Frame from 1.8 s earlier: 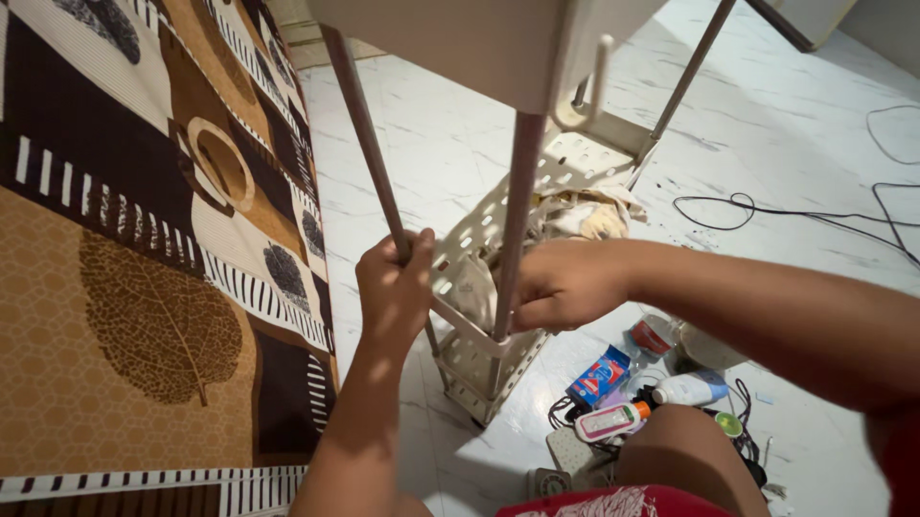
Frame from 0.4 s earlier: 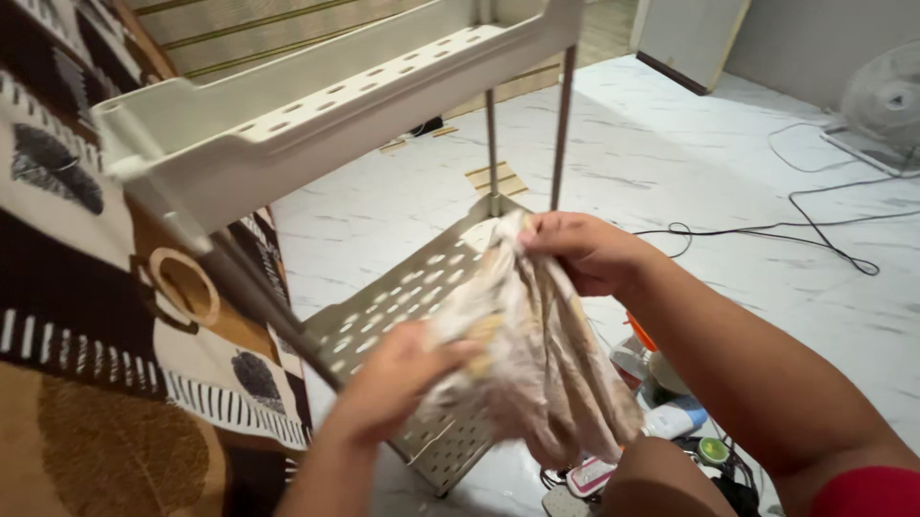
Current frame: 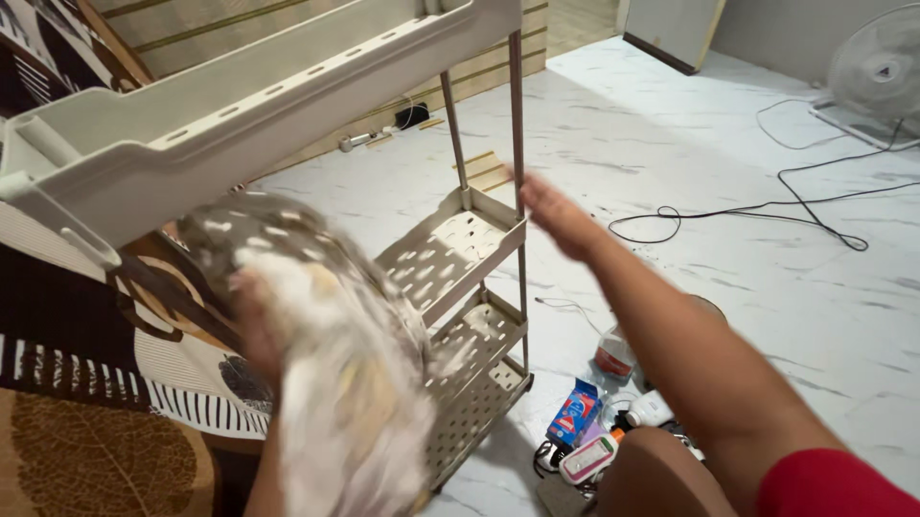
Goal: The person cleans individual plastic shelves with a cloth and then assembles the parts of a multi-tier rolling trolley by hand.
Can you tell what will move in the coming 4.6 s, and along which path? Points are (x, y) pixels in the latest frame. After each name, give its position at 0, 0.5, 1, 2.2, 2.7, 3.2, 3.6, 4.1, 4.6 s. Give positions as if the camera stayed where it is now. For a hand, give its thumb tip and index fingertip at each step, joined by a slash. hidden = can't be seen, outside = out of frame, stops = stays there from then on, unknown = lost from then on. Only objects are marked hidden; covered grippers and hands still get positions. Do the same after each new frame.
beige multi-tier rolling trolley: (438, 258) (368, 304) (371, 307) (373, 283) (395, 309) (367, 307) (360, 303) (357, 304) (415, 293)
stained white cleaning cloth: (338, 359) (441, 348) (438, 347) (408, 368) (336, 457) (406, 390) (397, 387) (400, 383) (372, 394)
left hand: (253, 284)/(295, 255) (491, 283)/(489, 282) (480, 289)/(470, 246) (457, 329)/(458, 294) (384, 329)/(373, 308) (467, 276)/(463, 251) (448, 283)/(452, 265) (480, 291)/(487, 289) (410, 353)/(402, 324)
right hand: (524, 187)/(512, 174) (504, 244)/(495, 242) (501, 267)/(490, 237) (524, 249)/(493, 255) (522, 246)/(492, 254) (521, 246)/(500, 263) (513, 245)/(498, 264) (520, 245)/(501, 264) (524, 243)/(502, 260)

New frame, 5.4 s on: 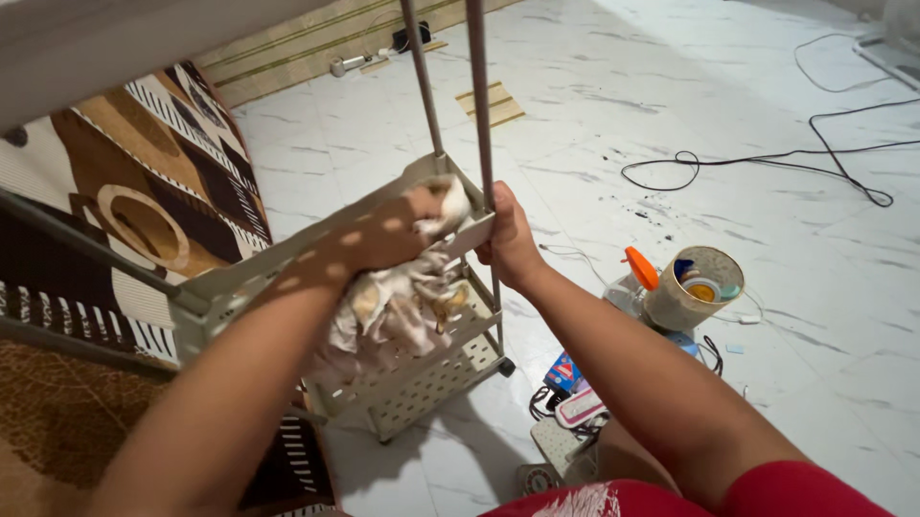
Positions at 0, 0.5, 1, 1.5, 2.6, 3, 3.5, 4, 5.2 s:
beige multi-tier rolling trolley: (302, 251) (294, 259) (305, 265) (361, 228) (300, 287) (323, 236) (361, 251) (353, 242) (362, 242)
stained white cleaning cloth: (400, 294) (394, 297) (413, 301) (360, 348) (474, 208) (388, 311) (478, 234) (465, 226) (462, 162)
left hand: (437, 237)/(449, 224) (440, 227)/(430, 200) (467, 210)/(458, 211) (375, 316)/(378, 284) (191, 371)/(204, 330) (280, 348)/(304, 356) (310, 290)/(301, 294) outside/(304, 516) (256, 265)/(266, 255)
right hand: (503, 191)/(477, 210) (499, 189)/(474, 206) (501, 183)/(472, 216) (515, 175)/(486, 199) (445, 233)/(439, 207) (379, 285)/(374, 264) (424, 193)/(452, 172) (413, 186)/(442, 172) (459, 222)/(454, 208)

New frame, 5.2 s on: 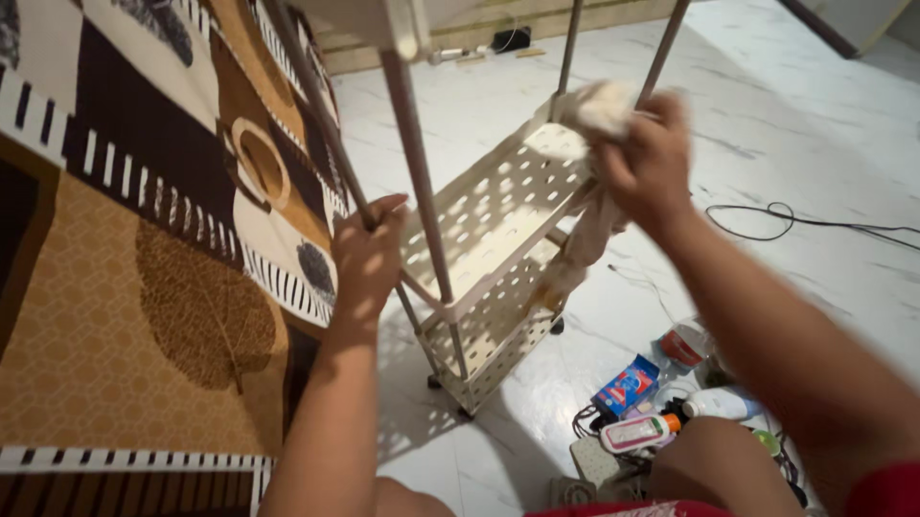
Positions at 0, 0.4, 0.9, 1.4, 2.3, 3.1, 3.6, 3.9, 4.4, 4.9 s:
beige multi-tier rolling trolley: (496, 208) (514, 191) (519, 187) (519, 191) (507, 189) (522, 188) (500, 187) (538, 174) (490, 183) (487, 180)
stained white cleaning cloth: (597, 158) (489, 319) (519, 282) (603, 171) (375, 397) (466, 298) (434, 196) (470, 188) (448, 308) (394, 169)
left hand: (396, 207)/(404, 201) (403, 230)/(413, 205) (409, 237)/(430, 201) (423, 243)/(441, 208) (313, 304)/(338, 316) (446, 239)/(437, 238) (363, 56)/(432, 108) outside/(466, 51) (440, 220)/(456, 233) (290, 21)/(365, 54)
right hand: (578, 214)/(574, 201) (501, 314)/(495, 302) (499, 293)/(487, 276) (578, 187)/(569, 191) (532, 258)/(535, 248) (526, 240)/(545, 268) (524, 220)/(539, 233) (648, 219)/(553, 223) (621, 154)/(571, 197) (561, 159)/(528, 199)

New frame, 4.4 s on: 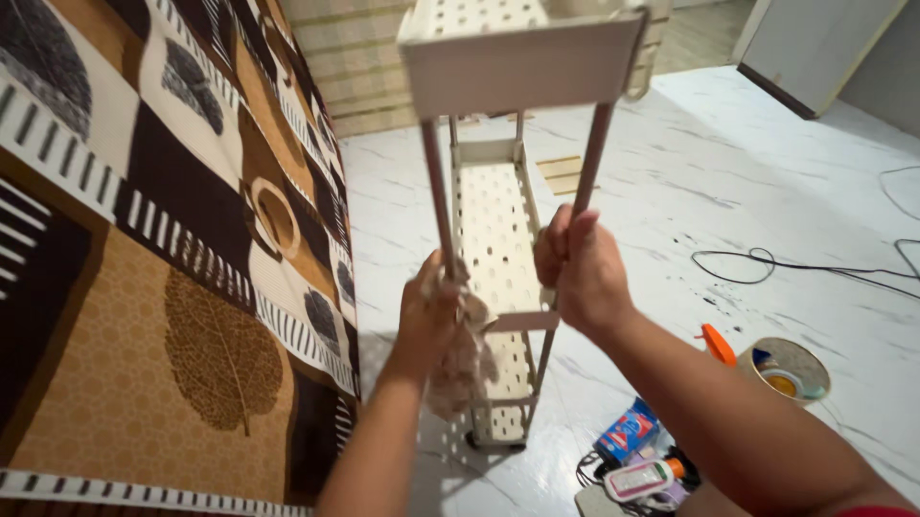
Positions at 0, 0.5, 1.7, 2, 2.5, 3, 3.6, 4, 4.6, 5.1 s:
beige multi-tier rolling trolley: (493, 237) (491, 235) (485, 228) (456, 220) (479, 211) (482, 85) (501, 217) (487, 240) (460, 241) (439, 266)
stained white cleaning cloth: (460, 345) (413, 227) (644, 307) (524, 251) (507, 326) (554, 270) (544, 330) (625, 134) (555, 232) (595, 271)
left hand: (452, 268)/(466, 279) (336, 121)/(391, 138) (477, 234)/(487, 223) (506, 254)/(510, 230) (454, 284)/(462, 276) (546, 131)/(530, 105) (419, 153)/(399, 156) (295, 142)/(313, 155) (314, 133)/(276, 139) (571, 200)/(568, 211)
right hand: (598, 213)/(562, 247) (550, 218)/(526, 249) (630, 221)/(608, 210) (537, 142)/(516, 125) (512, 273)/(517, 252) (542, 96)/(523, 88) (616, 239)/(582, 235) (693, 46)/(637, 60) (595, 206)/(589, 206) (663, 202)/(628, 208)

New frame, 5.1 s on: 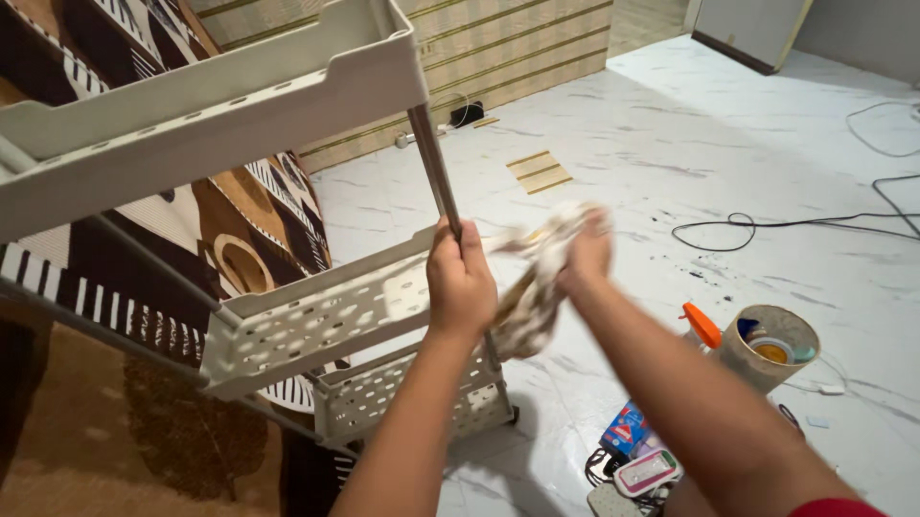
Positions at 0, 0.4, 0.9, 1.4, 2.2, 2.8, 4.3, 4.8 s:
beige multi-tier rolling trolley: (345, 316) (328, 341) (306, 358) (324, 342) (318, 331) (317, 322) (336, 313) (339, 329)
stained white cleaning cloth: (539, 280) (450, 206) (458, 307) (473, 258) (493, 321) (495, 303) (493, 327) (563, 392)
left hand: (469, 225)/(474, 234) (452, 272)/(465, 298) (458, 338)/(405, 286) (456, 355)/(444, 315) (441, 348)/(439, 324) (449, 338)/(443, 324) (464, 307)/(443, 300) (428, 308)/(402, 287)
right hand: (591, 201)/(561, 210) (423, 70)/(391, 95) (460, 294)/(450, 279) (472, 225)/(440, 244) (498, 301)/(486, 299) (499, 262)/(488, 249) (518, 316)/(507, 308) (572, 342)/(560, 341)

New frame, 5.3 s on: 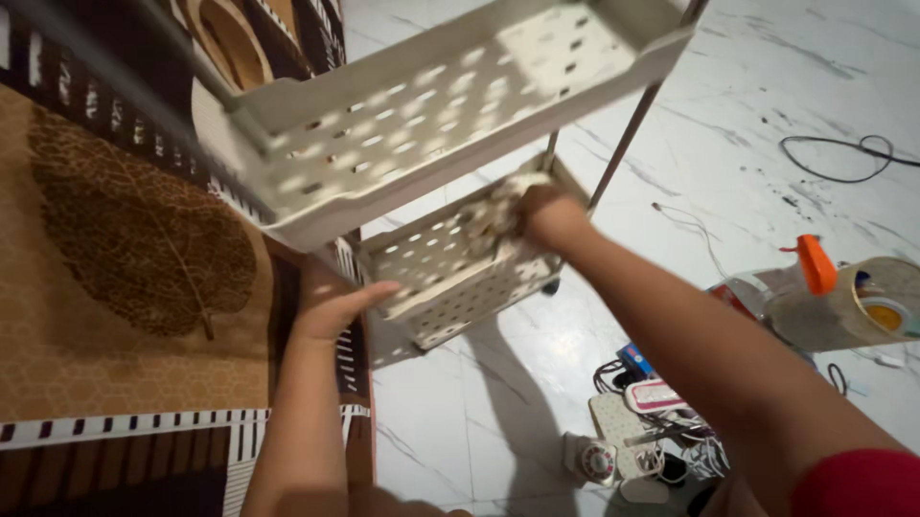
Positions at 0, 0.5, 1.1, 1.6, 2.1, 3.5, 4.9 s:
beige multi-tier rolling trolley: (446, 122) (462, 119) (453, 119) (449, 124) (462, 121) (468, 122) (469, 109)
stained white cleaning cloth: (506, 213) (508, 269) (549, 213) (566, 197) (571, 200) (526, 212) (519, 254)
left hand: (393, 292)/(344, 225) (437, 298)/(385, 232) (444, 288)/(347, 215) (447, 291)/(359, 210) (456, 292)/(366, 214) (454, 300)/(403, 227) (449, 289)/(386, 218)
right hand: (516, 219)/(515, 210) (422, 292)/(413, 269) (456, 243)/(456, 212) (500, 200)/(497, 182) (499, 165)/(498, 141) (504, 254)/(513, 228) (530, 252)/(510, 244)

